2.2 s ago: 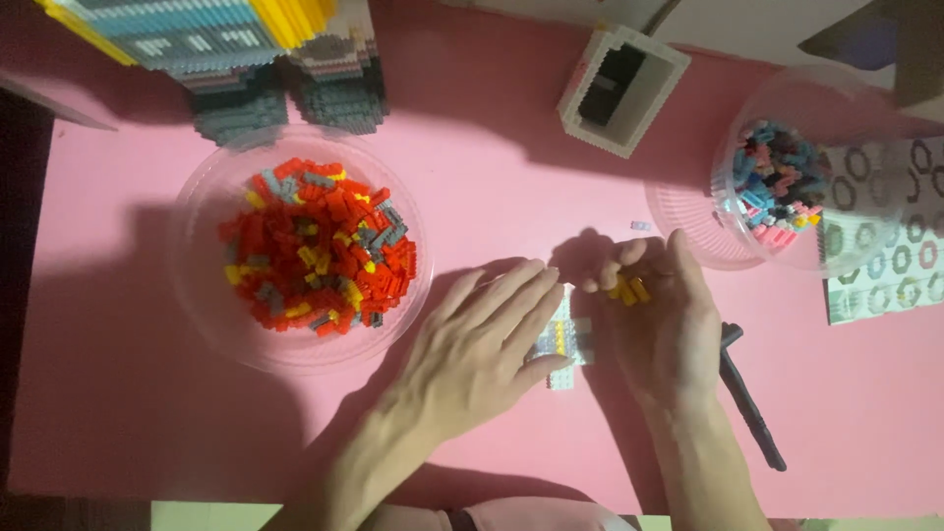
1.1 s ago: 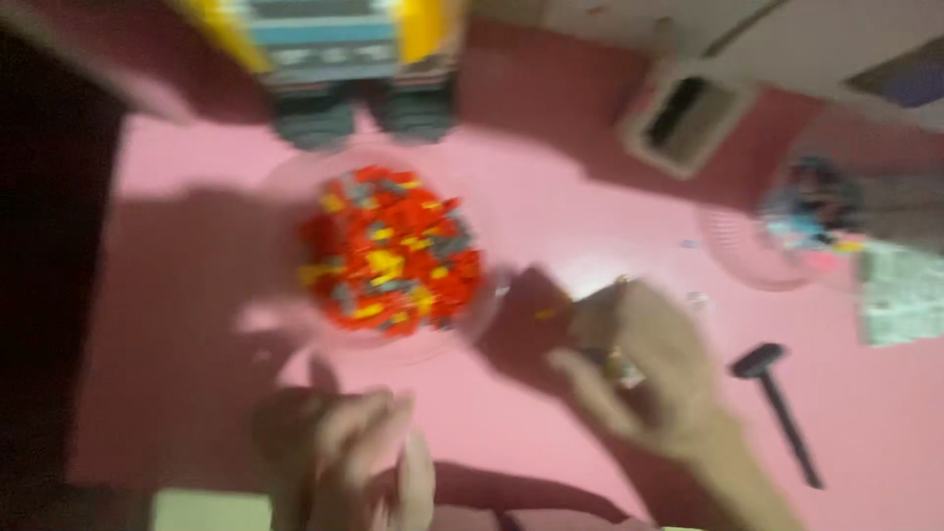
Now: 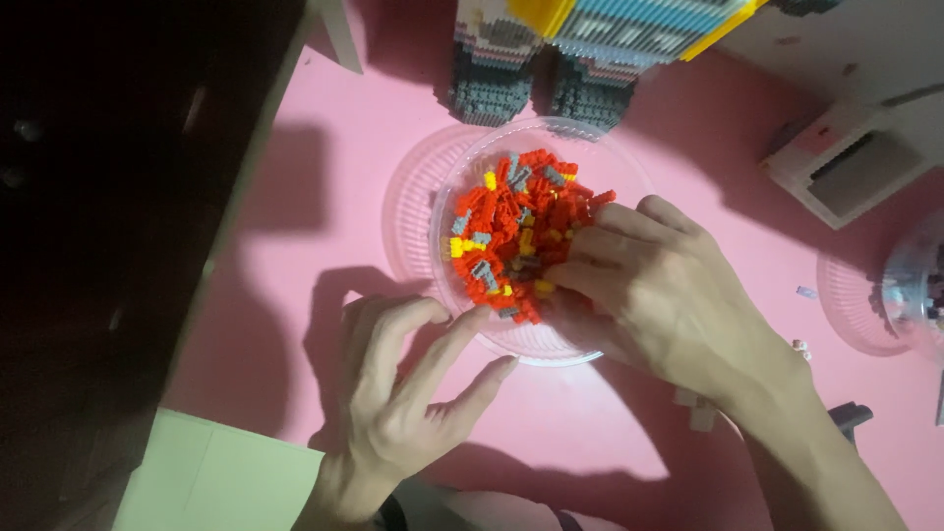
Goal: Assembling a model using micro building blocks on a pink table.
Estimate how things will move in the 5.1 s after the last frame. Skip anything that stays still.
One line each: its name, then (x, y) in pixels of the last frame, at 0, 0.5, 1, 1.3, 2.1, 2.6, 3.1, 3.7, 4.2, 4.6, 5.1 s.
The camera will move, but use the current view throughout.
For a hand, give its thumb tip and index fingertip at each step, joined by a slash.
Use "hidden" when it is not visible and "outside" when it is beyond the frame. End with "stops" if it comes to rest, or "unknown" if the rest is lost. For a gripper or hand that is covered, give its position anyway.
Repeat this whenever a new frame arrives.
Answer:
yellow micro brick: hidden hidden hidden hidden (552, 282) (737, 436) (729, 435) stops
yellow micro brick: hidden hidden hidden hidden (858, 405) (754, 445) stops
yellow micro brick: hidden hidden hidden hidden (844, 403) (749, 448) (738, 459) stops
left hand: (508, 349)/(482, 311) (491, 344)/(480, 310) (429, 244)/(446, 255) (441, 232)/(427, 252) (578, 297)/(568, 300) (772, 433)/(747, 456) (814, 507)/(778, 473) (519, 403)/(518, 379) (633, 341)/(636, 326) (558, 311)/(572, 250) (508, 269)/(516, 277)
right hand: (546, 286)/(563, 296) (525, 306)/(548, 302) (513, 305)/(555, 300) (522, 309)/(546, 296) (847, 410)/(841, 407) (773, 470)/(766, 444) (829, 444)/(836, 448) (883, 301)/(885, 307) (747, 498)/(777, 450) (745, 422)/(776, 414) (660, 387)/(697, 394)

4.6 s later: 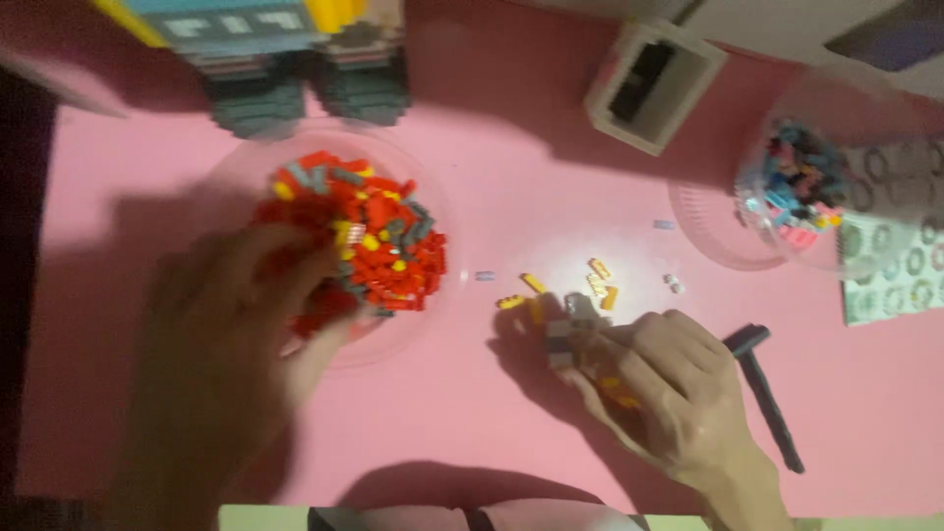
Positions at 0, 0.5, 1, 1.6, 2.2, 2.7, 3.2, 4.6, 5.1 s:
clear plastic bowl of mostly red blocks: (333, 243) (315, 238) (295, 241) (321, 270) (344, 271) (346, 272) (345, 273) (350, 276) (373, 277)
left hand: (356, 303)/(339, 239) (285, 274)/(299, 280) (224, 266)/(205, 273) (259, 301)/(252, 289) (273, 330)/(242, 283) (278, 330)/(249, 287) (264, 329)/(242, 284) (278, 334)/(278, 298) (278, 336)/(283, 295)
right hand: (570, 369)/(598, 354) (455, 357)/(494, 355) (310, 251)/(318, 214) (364, 305)/(342, 274) (330, 404)/(343, 357) (289, 419)/(285, 320) (293, 373)/(266, 302) (334, 389)/(331, 334) (380, 206)/(411, 224)

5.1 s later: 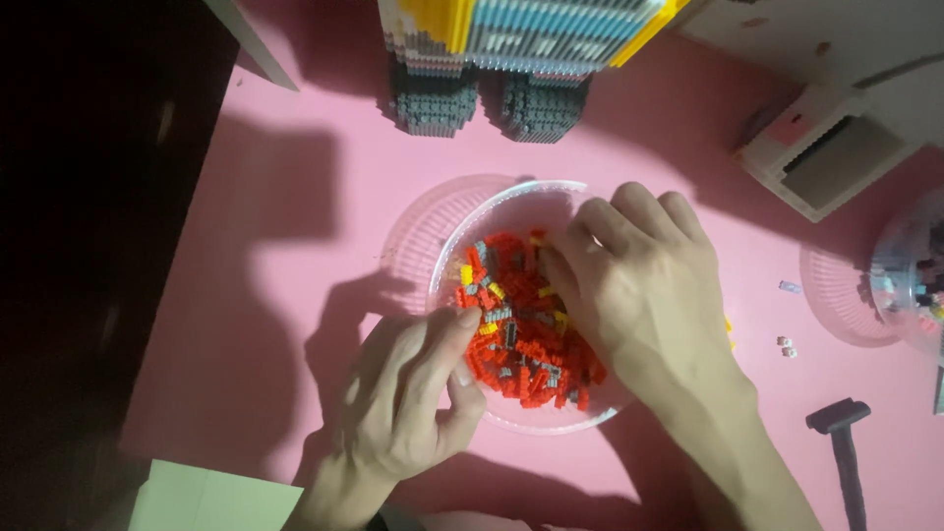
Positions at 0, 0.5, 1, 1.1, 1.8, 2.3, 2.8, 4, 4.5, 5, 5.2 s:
clear plastic bowl of mostly red blocks: (546, 307) (547, 308) (553, 315) (552, 314) (551, 326) (544, 343) (541, 373) (560, 381) (554, 380) stops
yellow micro brick: hidden hidden (786, 417) (763, 442) hidden hidden hidden (690, 426) (525, 416) (353, 405) (380, 411)
left hand: (450, 352)/(467, 313) (456, 355)/(472, 317) (528, 321)/(508, 277) (566, 304)/(546, 271) (573, 322)/(535, 318) (515, 319)/(507, 313) (545, 422)/(528, 356) (525, 449)/(527, 415) (544, 489)/(559, 465) (375, 413)/(384, 409) (391, 409)/(389, 405)
right hand: (547, 231)/(573, 254) (527, 231)/(564, 260) (772, 425)/(748, 427) (760, 457)/(733, 461) (647, 433)/(610, 395) (655, 426)/(630, 400) (657, 419)/(634, 392) (678, 428)/(663, 420) (566, 519)/(553, 499) (485, 423)/(488, 366) (502, 385)/(505, 352)

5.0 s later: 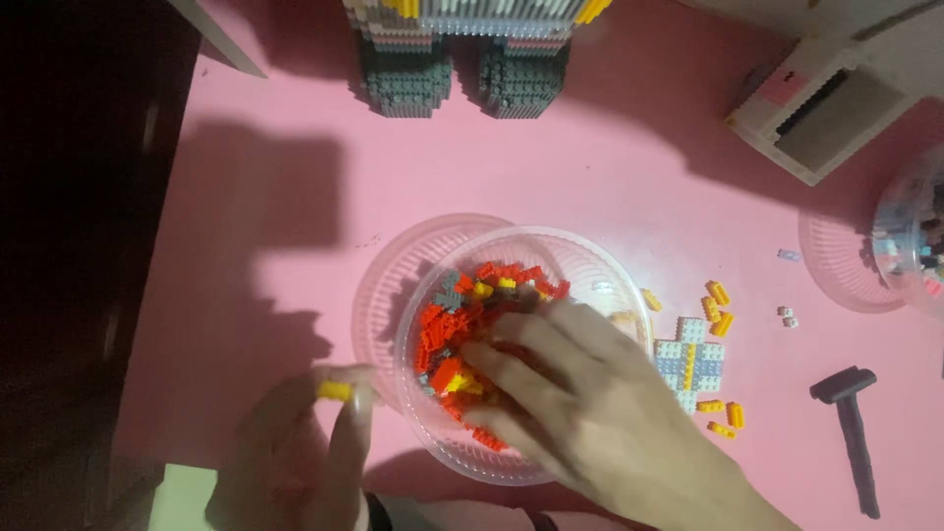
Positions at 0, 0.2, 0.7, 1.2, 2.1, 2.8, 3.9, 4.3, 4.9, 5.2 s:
yellow micro brick: (335, 391) (361, 395) (368, 370) (391, 373) (378, 358) (377, 354) (575, 438) outside (722, 466) (719, 463)
short yellow micro brick: hidden hidden hidden hidden hidden (474, 366) (627, 442) (786, 452) (752, 467) (762, 469)
short yellow micro brick: hidden hidden hidden hidden hidden hidden (734, 524) (836, 490) (873, 515) (873, 515)
short yellow micro brick: hidden hidden hidden hidden hidden (494, 364) (629, 427) (788, 455) (732, 466) (740, 469)
left hand: (358, 397)/(366, 393) (373, 393)/(370, 388) (388, 374)/(366, 364) (409, 371)/(385, 353) (392, 357)/(362, 346) (396, 358)/(361, 341) (571, 442)/(574, 399) outside (716, 468)/(733, 441) (718, 463)/(731, 436)
right hand: (468, 401)/(469, 344) (486, 363)/(487, 330) (513, 412)/(546, 328) (501, 376)/(482, 344) (469, 399)/(496, 342) (487, 379)/(487, 364) (619, 463)/(616, 425) (788, 470)/(787, 449) (740, 483)/(730, 459) (752, 485)/(740, 454)

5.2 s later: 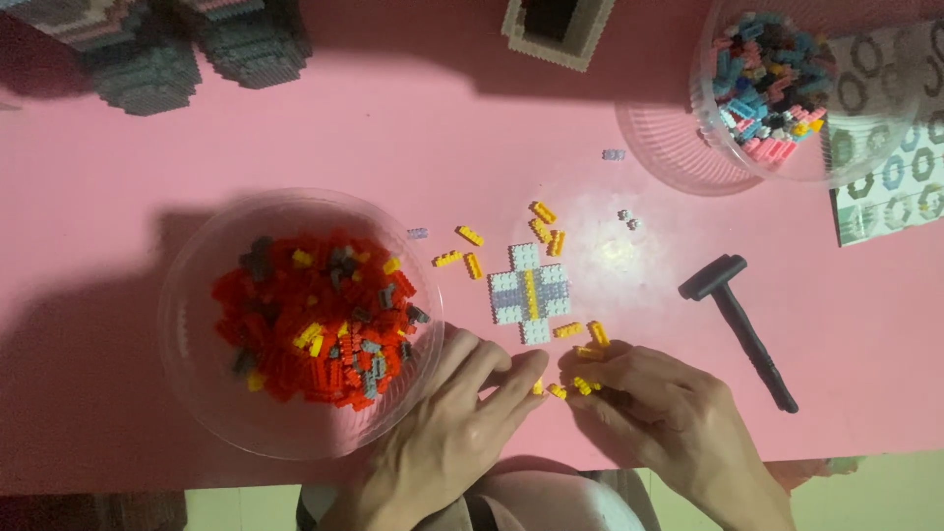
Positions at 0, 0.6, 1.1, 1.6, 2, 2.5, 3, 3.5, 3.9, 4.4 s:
yellow micro brick: (568, 330) (568, 330) (568, 330) (568, 330) (568, 330) (568, 330) hidden hidden hidden (576, 352)
yellow micro brick: (599, 333) (599, 333) (599, 333) (599, 333) (599, 333) (604, 324) (609, 323) (614, 321) (613, 311) (612, 319)
short yellow micro brick: (580, 383) (582, 393) (546, 370) (551, 368) (551, 368) (551, 368) hidden hidden hidden hidden
left hand: (544, 388)/(540, 356) (537, 393)/(535, 363) (547, 390)/(524, 370) (548, 398)/(526, 370) (545, 394)/(522, 363) (569, 382)/(564, 347) (559, 333)/(567, 327) (588, 315)/(549, 358) (600, 348)/(571, 353) (590, 351)/(574, 336)
right hand: (582, 402)/(574, 374) (585, 409)/(576, 371) (541, 405)/(555, 345) (592, 379)/(597, 358) (592, 371)/(588, 350) (590, 350)/(593, 336) (600, 343)/(610, 320) (624, 340)/(629, 319) (627, 320)/(625, 305) (639, 337)/(626, 313)

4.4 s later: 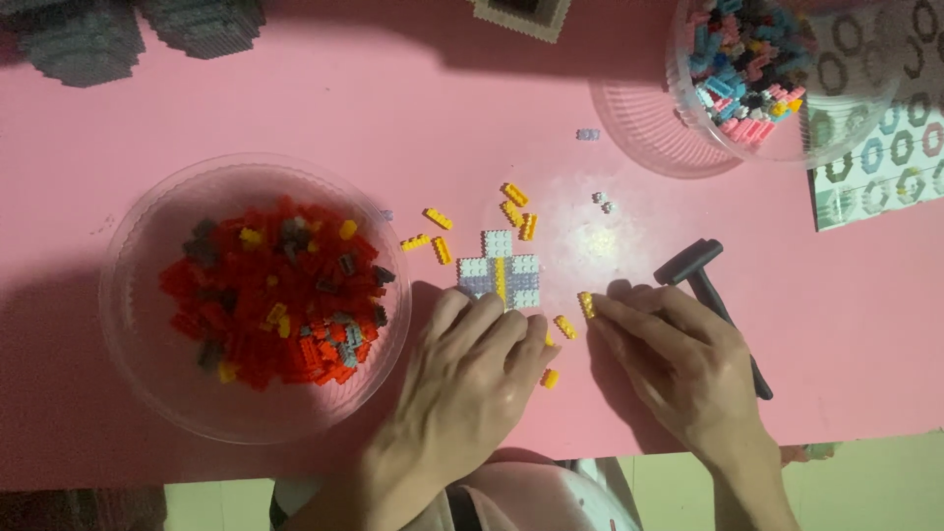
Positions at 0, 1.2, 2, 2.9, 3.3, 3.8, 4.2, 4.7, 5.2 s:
yellow micro brick: (549, 339) (565, 319) (568, 315) (566, 316) stops
yellow micro brick: hidden hidden hidden hidden hidden hidden (497, 368) (491, 381) (598, 353)
short yellow micro brick: hidden hidden hidden hidden hidden hidden (521, 389) (542, 388) (564, 386)
left hand: (559, 338)/(543, 323) (577, 323)/(556, 318) (579, 349)/(563, 295) (568, 362)/(559, 293) (534, 323)/(558, 293) (558, 330)/(557, 293) (509, 431)/(519, 403) (476, 409)/(478, 386) (571, 390)/(554, 365)
right hand: (611, 324)/(598, 298) (593, 341)/(581, 309) (587, 334)/(584, 307) (583, 333)/(590, 307) (583, 334)/(587, 307) (580, 333)/(589, 305) (589, 377)/(594, 352) (492, 395)/(503, 360) (591, 376)/(600, 337)

